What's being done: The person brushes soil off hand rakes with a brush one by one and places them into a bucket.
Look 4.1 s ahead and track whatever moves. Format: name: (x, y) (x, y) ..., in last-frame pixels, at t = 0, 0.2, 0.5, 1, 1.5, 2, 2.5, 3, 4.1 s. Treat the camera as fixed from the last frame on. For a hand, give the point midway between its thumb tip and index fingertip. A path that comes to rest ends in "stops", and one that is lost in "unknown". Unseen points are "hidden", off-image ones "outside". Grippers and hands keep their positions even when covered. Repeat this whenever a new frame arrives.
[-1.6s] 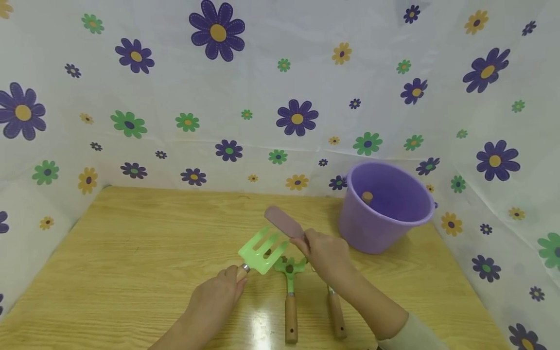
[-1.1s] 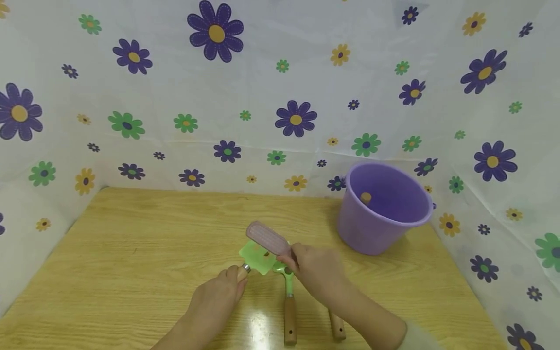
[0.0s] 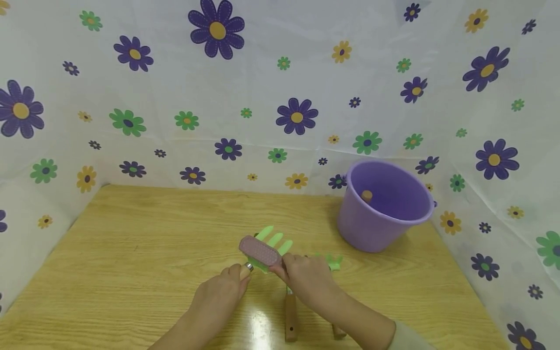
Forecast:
mauve cleaning brush: (272, 259) (276, 253) (284, 247) (288, 239) (296, 235) (305, 225) (303, 224) (291, 234) (269, 257)
left hand: (237, 271) (237, 272) (236, 273) (234, 274) (234, 272) (239, 283) (237, 275) (229, 267) (231, 267)
right hand: (273, 263) (276, 260) (282, 254) (287, 247) (293, 242) (302, 235) (300, 234) (288, 244) (269, 264)

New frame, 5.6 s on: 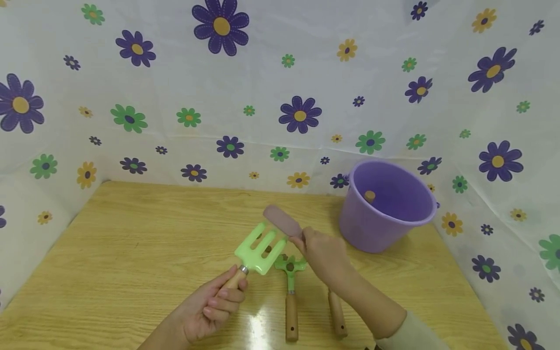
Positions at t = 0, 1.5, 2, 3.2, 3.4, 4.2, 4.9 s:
mauve cleaning brush: (292, 229) (269, 255) (277, 245) (291, 222) (290, 225) (267, 254) (276, 251)
right hand: (289, 237) (270, 262) (277, 253) (289, 232) (288, 235) (268, 262) (275, 258)

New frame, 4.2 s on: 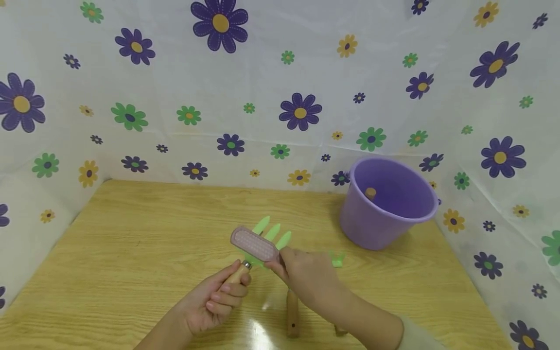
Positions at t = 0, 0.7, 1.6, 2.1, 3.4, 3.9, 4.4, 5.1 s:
mauve cleaning brush: (267, 252) (277, 248) (291, 232) (298, 228) (273, 257) (279, 253) (287, 246) (300, 233)
right hand: (268, 259) (276, 256) (290, 241) (294, 236) (275, 264) (280, 261) (286, 255) (296, 241)

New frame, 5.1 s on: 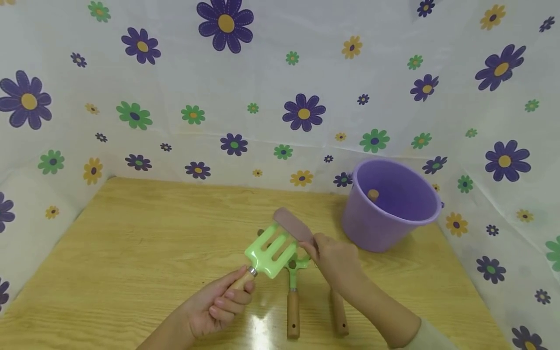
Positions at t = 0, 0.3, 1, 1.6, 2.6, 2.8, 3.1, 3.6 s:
green hand fork with wooden handle: (255, 268) (261, 266) (275, 240) (334, 202) (368, 176) (374, 178) (402, 198) (402, 198)
mauve cleaning brush: (303, 233) (317, 232) (368, 256) (394, 272) (396, 286) (395, 286) (393, 285) (396, 281)
left hand: (239, 269) (242, 269) (259, 251) (304, 207) (339, 178) (341, 172) (344, 171) (342, 203)
right hand: (299, 241) (314, 244) (363, 269) (383, 278) (384, 291) (383, 291) (382, 289) (385, 285)

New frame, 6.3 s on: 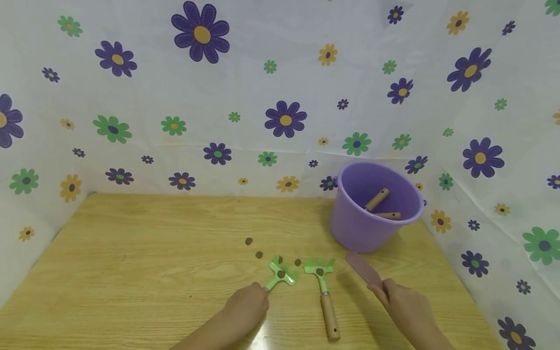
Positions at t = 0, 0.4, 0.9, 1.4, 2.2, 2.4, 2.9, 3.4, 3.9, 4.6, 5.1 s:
mauve cleaning brush: (372, 278) (355, 270) (317, 258) (291, 252) (295, 258) (296, 259) (301, 274) (299, 260) (282, 253) stops
green hand rake with wooden handle: (264, 291) (258, 287) (263, 276) (265, 270) (262, 266) (261, 267) (244, 262) (246, 261) (255, 261) stops
left hand: (253, 295) (253, 290) (256, 283) (257, 278) (255, 274) (253, 274) (238, 268) (241, 267) stops
right hand: (362, 283) (346, 277) (315, 269) (290, 259) (296, 265) (299, 265) (303, 277) (299, 265) (282, 262) (276, 262) (282, 254)

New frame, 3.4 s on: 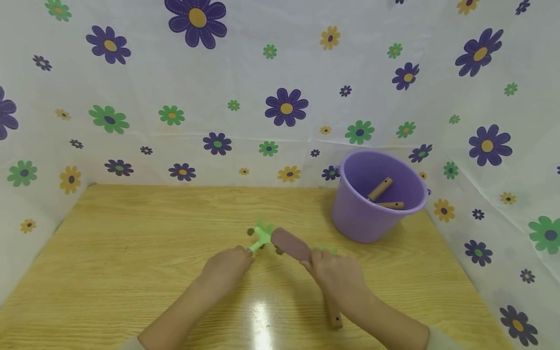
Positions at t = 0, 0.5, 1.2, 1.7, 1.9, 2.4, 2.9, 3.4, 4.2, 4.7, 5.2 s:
mauve cleaning brush: (301, 252) (283, 245) (279, 244) (283, 244) (284, 246) (299, 241) (294, 240) (281, 248) (282, 245) (286, 244) (287, 241)
green hand rake with wooden handle: (248, 253) (256, 253) (256, 253) (255, 255) (253, 255) (245, 253) (249, 249) (254, 252) (258, 254) stops
right hand: (301, 257) (283, 254) (278, 254) (283, 246) (286, 246) (299, 245) (292, 248) (276, 255) (282, 255) (288, 248) (290, 240)

